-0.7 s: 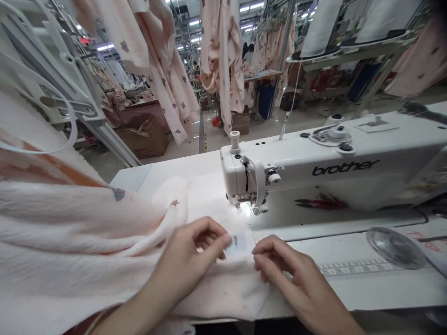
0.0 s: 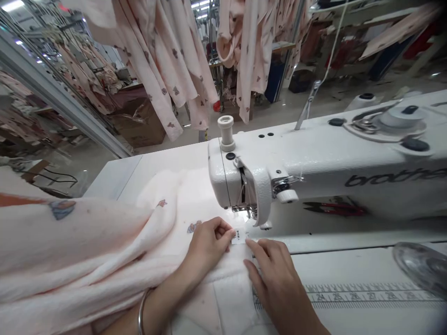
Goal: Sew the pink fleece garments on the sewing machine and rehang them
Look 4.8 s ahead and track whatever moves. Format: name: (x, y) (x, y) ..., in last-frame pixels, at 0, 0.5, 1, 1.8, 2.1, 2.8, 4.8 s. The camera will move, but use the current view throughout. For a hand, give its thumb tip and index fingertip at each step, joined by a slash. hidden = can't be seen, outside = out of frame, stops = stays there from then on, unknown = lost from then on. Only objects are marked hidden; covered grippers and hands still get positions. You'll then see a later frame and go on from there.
pink fleece garment: (133, 251) (139, 246) (129, 253) (130, 248) (126, 241) (121, 241) hidden
small white label: (239, 236) (240, 235) (239, 235) (242, 235) (240, 229) (237, 220) (222, 220)
left hand: (235, 230)/(231, 236) (234, 230)/(230, 238) (228, 255)/(237, 239) (228, 267)/(242, 244) (224, 255)/(238, 237) (221, 245)/(234, 229) unknown

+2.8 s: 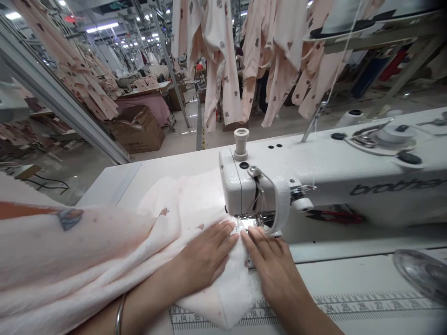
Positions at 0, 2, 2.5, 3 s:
small white label: (238, 229) (223, 228) hidden hidden
pink fleece garment: hidden hidden (106, 245) (66, 280)

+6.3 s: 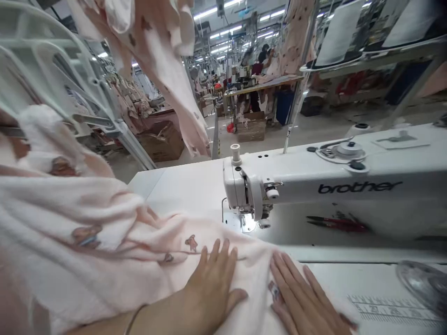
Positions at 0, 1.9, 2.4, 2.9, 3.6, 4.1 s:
pink fleece garment: (133, 256) (124, 245) (124, 245) (124, 245) (164, 237) (169, 233)
small white label: hidden (235, 257) (236, 262) (239, 265) (249, 239) (249, 237)
left hand: (234, 253)/(224, 232) (217, 252)/(228, 250) (236, 258)/(230, 263) (237, 260)/(233, 266) (246, 232)/(243, 237) (244, 232)/(241, 239)

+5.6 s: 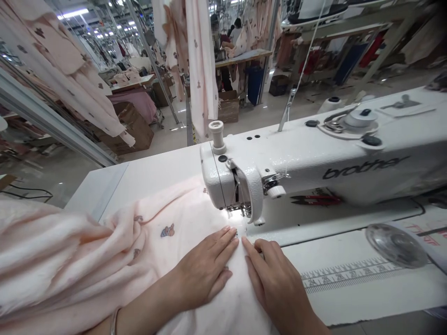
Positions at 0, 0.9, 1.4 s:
small white label: (240, 234) (228, 226) (230, 225)
left hand: (228, 271)/(240, 241) (218, 261)/(229, 234) (219, 259)/(230, 232)
right hand: (256, 256)/(244, 237) (252, 214)/(238, 212) (250, 242)/(233, 227)

